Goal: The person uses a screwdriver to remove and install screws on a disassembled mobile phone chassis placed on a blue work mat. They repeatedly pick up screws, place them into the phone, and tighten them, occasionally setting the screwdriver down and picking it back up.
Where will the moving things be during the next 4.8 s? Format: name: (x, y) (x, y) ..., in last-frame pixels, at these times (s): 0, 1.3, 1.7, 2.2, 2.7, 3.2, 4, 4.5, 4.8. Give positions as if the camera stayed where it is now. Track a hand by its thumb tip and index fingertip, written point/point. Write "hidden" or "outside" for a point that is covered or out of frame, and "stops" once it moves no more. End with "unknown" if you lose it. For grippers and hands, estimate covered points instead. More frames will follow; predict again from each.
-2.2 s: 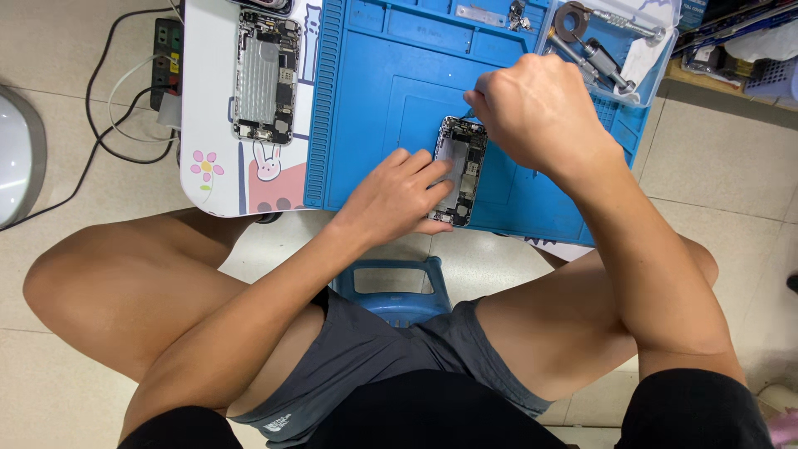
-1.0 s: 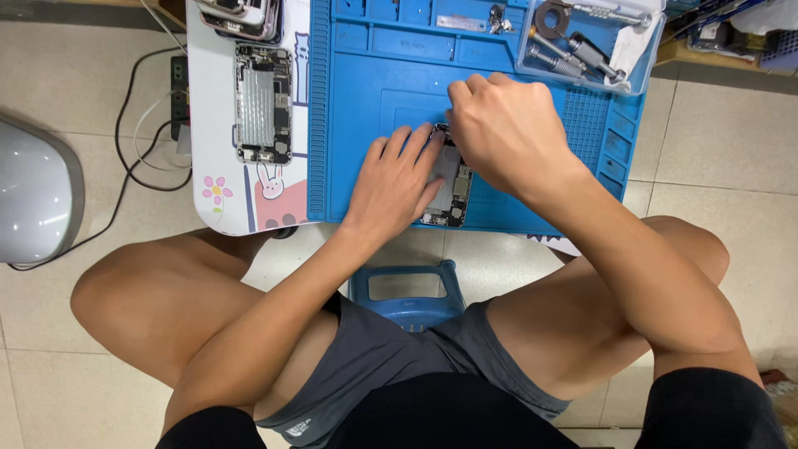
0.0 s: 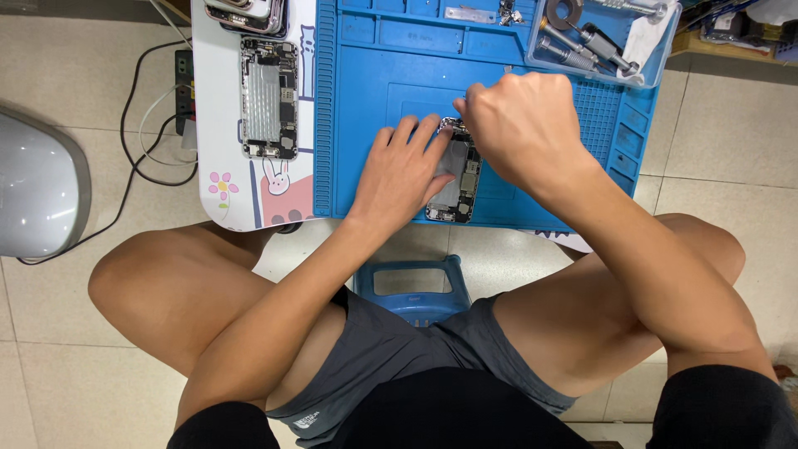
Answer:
opened phone chassis: (454, 171) (454, 171) (454, 171) (454, 171) (459, 166) (458, 164) (461, 161) (476, 161) (478, 157)
blue metal precision screwdriver: hidden (576, 64) (579, 128) (576, 136) (568, 138) stops
left hand: (450, 176)/(446, 127) (458, 171)/(453, 120) (460, 171)/(457, 120) (459, 236)/(468, 180) (453, 214)/(462, 205) (449, 213)/(463, 210) (443, 205)/(452, 207) (480, 207)/(472, 215) (483, 205)/(485, 200)
right hand: (462, 100)/(498, 125) (581, 38)/(589, 56) (590, 115)/(585, 127) (559, 123)/(566, 123) (553, 125)/(558, 127) (558, 123)/(555, 130) stops

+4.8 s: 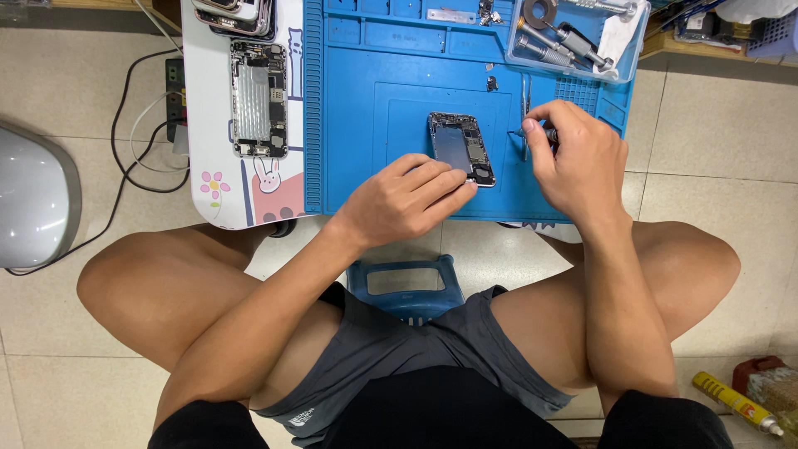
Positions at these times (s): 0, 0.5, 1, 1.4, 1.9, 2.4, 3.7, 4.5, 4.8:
blue metal precision screwdriver: (545, 135) (543, 134) (539, 122) (538, 118) (543, 117) (543, 124) (518, 103) stops
left hand: (466, 194)/(468, 189) (467, 192)/(467, 188) (462, 216)/(451, 220) (448, 152)/(449, 153) (422, 72)/(423, 71) (410, 76)/(421, 76) (430, 103)/(443, 102) (444, 108)/(453, 105) (442, 108)/(452, 99)
right hand: (533, 116)/(530, 123) (526, 120)/(527, 122) (517, 115)/(518, 125) (519, 111)/(522, 122) (522, 112)/(523, 126) (522, 118)/(522, 129) (484, 99)/(493, 93) stops

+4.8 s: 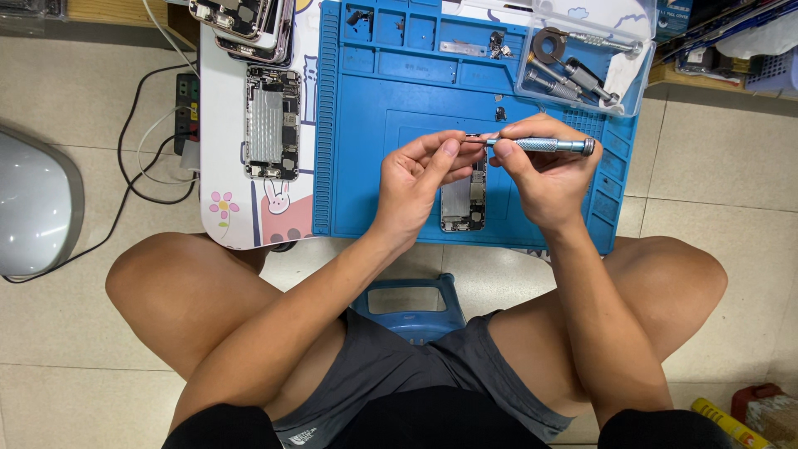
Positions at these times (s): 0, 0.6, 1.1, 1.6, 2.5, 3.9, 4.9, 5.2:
blue metal precision screwdriver: (534, 145) (531, 143) (512, 130) (487, 129) stops
left hand: (455, 143)/(465, 134) (455, 145)/(464, 135) (445, 172)/(438, 138) (441, 179)/(435, 150) stops
right hand: (498, 140)/(505, 133) (497, 140)/(503, 134) (486, 126)/(490, 124) (465, 127)/(469, 132) stops

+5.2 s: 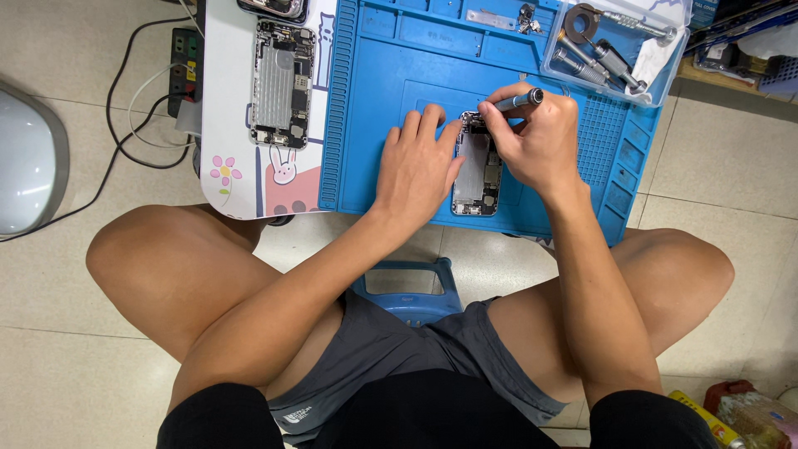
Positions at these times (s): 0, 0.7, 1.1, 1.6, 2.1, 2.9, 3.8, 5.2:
blue metal precision screwdriver: (509, 104) (509, 105) (522, 98) (555, 96) (563, 107) (559, 111) (536, 102) (506, 105)
left hand: (458, 157)/(455, 126) (458, 158)/(455, 126) (462, 150)/(455, 123) (487, 118)/(482, 104) (489, 120)/(493, 110) (483, 127)/(491, 121) (462, 145)/(462, 117) (460, 145)/(460, 115)
right hand: (488, 103)/(488, 105) (487, 105)/(490, 104) (497, 96)/(500, 99) (523, 91)/(520, 94) (528, 101)/(528, 104) (525, 106)/(525, 109) (511, 96)/(515, 100) (482, 102)/(488, 105)

